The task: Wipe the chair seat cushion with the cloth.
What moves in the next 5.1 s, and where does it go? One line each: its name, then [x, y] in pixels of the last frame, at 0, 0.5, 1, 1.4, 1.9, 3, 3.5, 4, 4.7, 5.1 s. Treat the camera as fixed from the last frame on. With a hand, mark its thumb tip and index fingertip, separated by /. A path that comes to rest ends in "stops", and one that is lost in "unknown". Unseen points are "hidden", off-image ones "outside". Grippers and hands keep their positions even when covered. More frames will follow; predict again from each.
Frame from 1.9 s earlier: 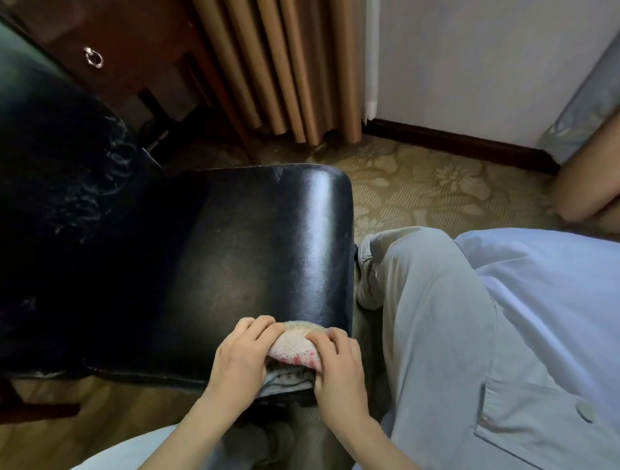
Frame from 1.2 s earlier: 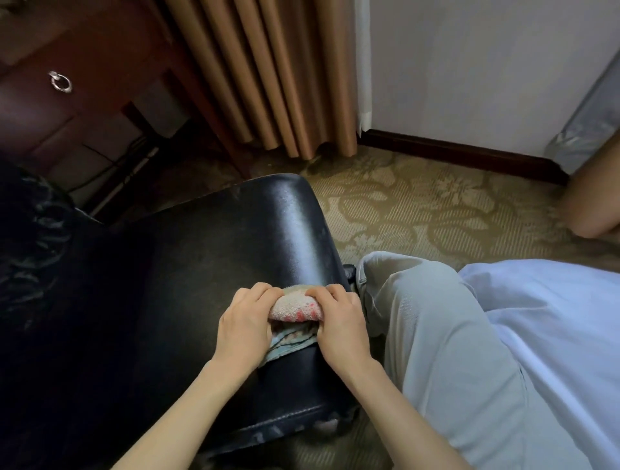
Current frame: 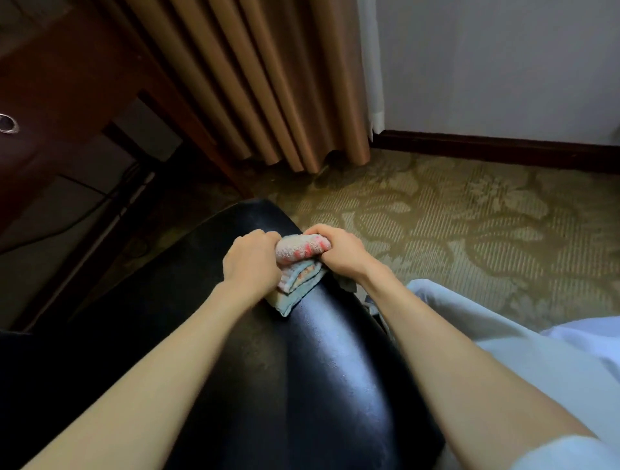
folded pale cloth with pink marks: [300, 262] [310, 293] [311, 292] [270, 227] [282, 313] [216, 203] [276, 268] [356, 469] [353, 428] [346, 345]
black leather swivel chair: [165, 363] [141, 367] [142, 363] [184, 351] [83, 411] [200, 348] [106, 385] outside [103, 448] [100, 428]
left hand: [274, 256]/[280, 242] [277, 290]/[290, 268] [281, 289]/[294, 267] [249, 223]/[252, 213] [250, 320]/[260, 290] [190, 211]/[193, 199] [247, 269]/[254, 248] [312, 469]/[334, 417] [316, 435]/[327, 400] [311, 342]/[321, 316]
right hand: [326, 252]/[300, 240] [344, 287]/[315, 268] [346, 274]/[312, 260] [290, 222]/[269, 211] [316, 292]/[283, 279] [232, 188]/[217, 184] [305, 257]/[282, 242] outside/[366, 424] [406, 436]/[366, 386] [386, 350]/[356, 317]

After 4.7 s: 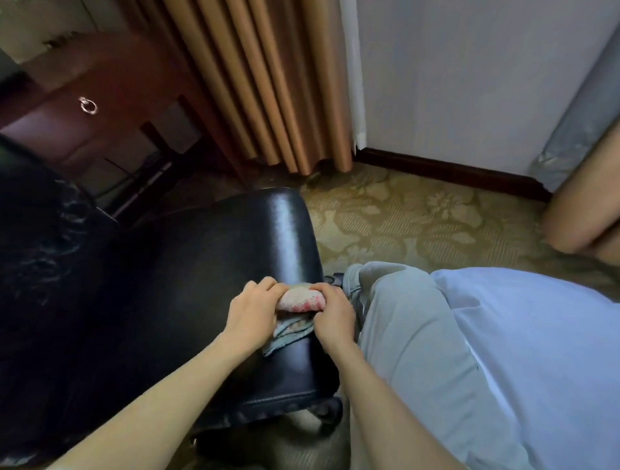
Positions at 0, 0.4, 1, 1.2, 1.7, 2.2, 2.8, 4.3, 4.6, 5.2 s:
folded pale cloth with pink marks: [297, 310] [302, 270] [262, 394] [259, 382] [263, 309] [260, 327] [222, 387] [316, 295] [332, 291] [308, 328]
black leather swivel chair: [145, 305] [143, 297] [102, 339] [100, 339] [115, 323] [109, 342] [98, 361] [122, 337] [132, 319] [129, 336]
left hand: [275, 310]/[285, 293] [280, 263]/[289, 251] [239, 421]/[254, 384] [241, 409]/[249, 372] [233, 313]/[244, 296] [238, 329]/[243, 307] [200, 399]/[205, 379] [289, 307]/[298, 286] [306, 291]/[312, 283] [281, 324]/[296, 310]
right hand: [328, 317]/[309, 290] [326, 274]/[312, 256] [281, 404]/[277, 363] [284, 383]/[272, 353] [293, 301]/[277, 289] [281, 309]/[271, 301] [242, 382]/[225, 356] [346, 309]/[330, 276] [352, 313]/[343, 278] [316, 351]/[316, 320]

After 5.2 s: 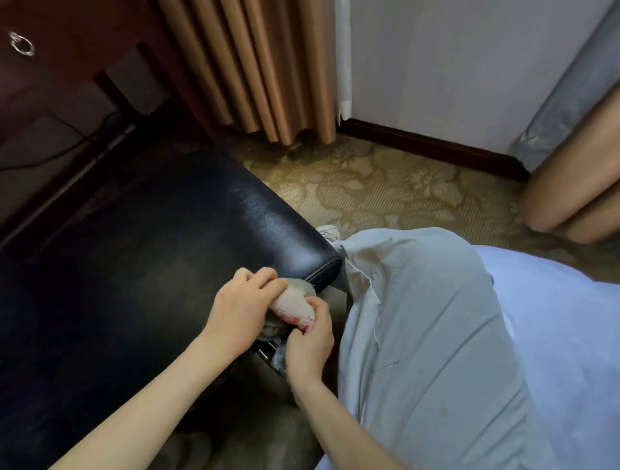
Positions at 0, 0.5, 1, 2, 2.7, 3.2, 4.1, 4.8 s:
folded pale cloth with pink marks: [292, 307] [277, 319] [271, 307] [273, 337] [218, 396] [200, 412] [248, 375] [164, 453]
black leather swivel chair: [87, 320] [91, 329] [85, 329] [76, 344] [70, 345] [64, 354] [68, 350] [70, 353]
left hand: [263, 303]/[280, 288] [250, 336]/[262, 311] [246, 327]/[258, 293] [240, 363]/[250, 342] [186, 422]/[193, 402] [157, 439]/[173, 417] [205, 391]/[223, 389] outside/[140, 461]
right hand: [300, 330]/[301, 298] [300, 335]/[293, 306] [296, 322]/[286, 289] [290, 339]/[279, 318] [240, 392]/[229, 374] [224, 404]/[213, 385] [274, 367]/[259, 352] [187, 439]/[180, 432]

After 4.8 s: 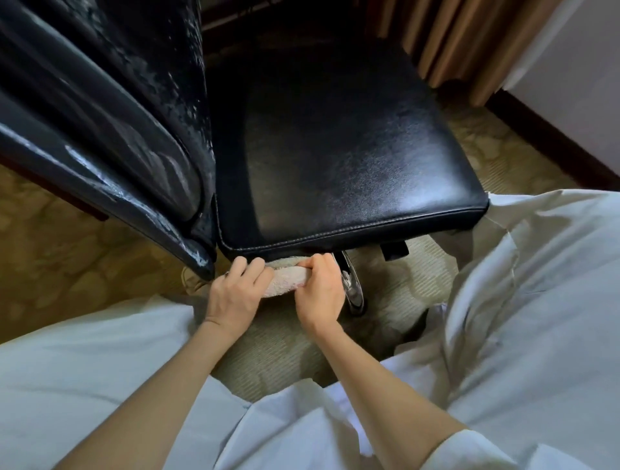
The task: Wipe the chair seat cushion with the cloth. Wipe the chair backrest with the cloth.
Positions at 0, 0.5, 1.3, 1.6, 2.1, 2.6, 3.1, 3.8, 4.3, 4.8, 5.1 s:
folded pale cloth with pink marks: [285, 277] [396, 255] [378, 236] [458, 213] [298, 235] [316, 216] [424, 182] [356, 213] [291, 236] [149, 213] hidden
black leather swivel chair: [252, 155] [251, 155] [261, 151] [263, 148] [259, 144] [256, 140] [255, 148] [257, 141] [256, 143] [219, 97] [250, 23]
left hand: [253, 276]/[264, 273] [362, 252]/[369, 258] [342, 240]/[351, 233] [411, 236]/[426, 219] [273, 271]/[278, 237] [295, 222]/[298, 189] [392, 179]/[404, 156] [337, 224]/[339, 190] [264, 247]/[266, 210] [113, 287]/[93, 232] unknown
right hand: [302, 278]/[301, 270] [412, 264]/[408, 249] [398, 250]/[394, 225] [482, 224]/[467, 194] [316, 236]/[308, 208] [336, 215]/[329, 186] [453, 185]/[434, 160] [377, 213]/[365, 188] [311, 237]/[296, 205] [222, 207]/[170, 169] unknown

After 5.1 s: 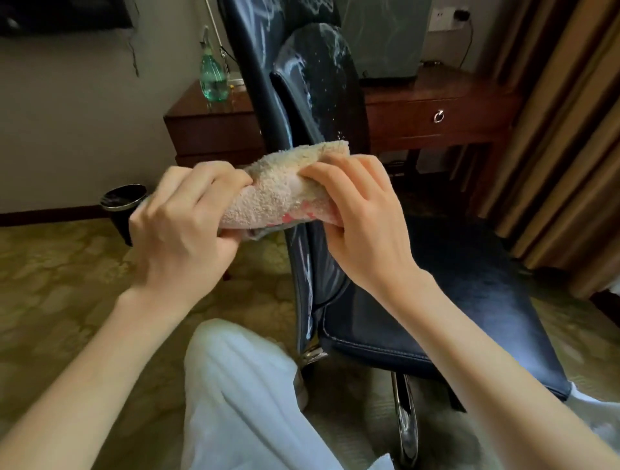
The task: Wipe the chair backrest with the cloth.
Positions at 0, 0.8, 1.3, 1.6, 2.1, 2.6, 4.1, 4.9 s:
folded pale cloth with pink marks: [281, 190] [288, 238] [293, 268] [281, 186] [307, 296] [298, 230] [286, 230] [309, 275]
black leather swivel chair: [412, 247] [375, 233] [365, 236] [395, 234] [365, 243] [389, 237] [361, 228] [371, 240]
left hand: [231, 207]/[242, 180] [262, 248]/[268, 223] [258, 267]/[277, 253] [249, 187]/[254, 169] [275, 296]/[290, 284] [265, 236]/[271, 212] [271, 233]/[263, 210] [288, 270]/[291, 251]
right hand: [328, 200]/[314, 168] [313, 243]/[309, 214] [312, 278]/[310, 250] [318, 194]/[308, 165] [332, 311]/[323, 283] [321, 240]/[322, 211] [314, 230]/[313, 220] [335, 294]/[335, 266]

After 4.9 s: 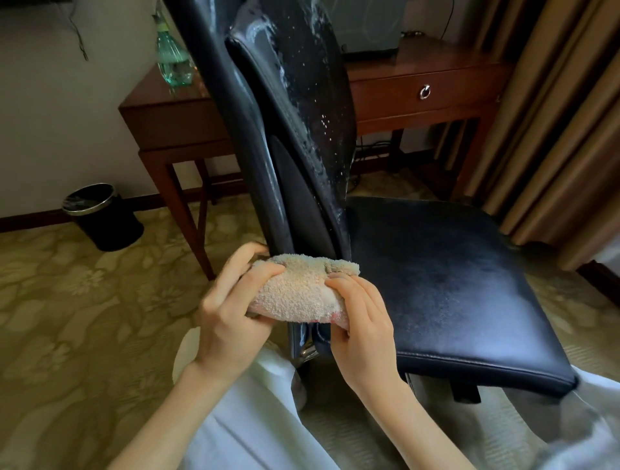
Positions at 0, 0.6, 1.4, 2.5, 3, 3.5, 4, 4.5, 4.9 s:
folded pale cloth with pink marks: [300, 290] [310, 280] [305, 284] [289, 292] [248, 168] [291, 304] [219, 108] [271, 246] [292, 305]
black leather swivel chair: [368, 242] [400, 248] [375, 241] [377, 249] [402, 252] [367, 244] [396, 227] [367, 218] [369, 239]
left hand: [275, 286]/[277, 264] [276, 292]/[277, 265] [265, 291]/[270, 264] [258, 283]/[269, 263] [212, 155]/[209, 128] [264, 299]/[278, 279] [186, 91]/[167, 50] [258, 247]/[249, 212] [252, 308]/[276, 278]
right hand: [331, 307]/[330, 277] [349, 286]/[344, 257] [344, 285]/[342, 263] [324, 297]/[314, 278] [312, 181]/[295, 146] [321, 309]/[311, 287] [284, 140]/[270, 73] [301, 267]/[292, 214] [319, 327]/[309, 280]

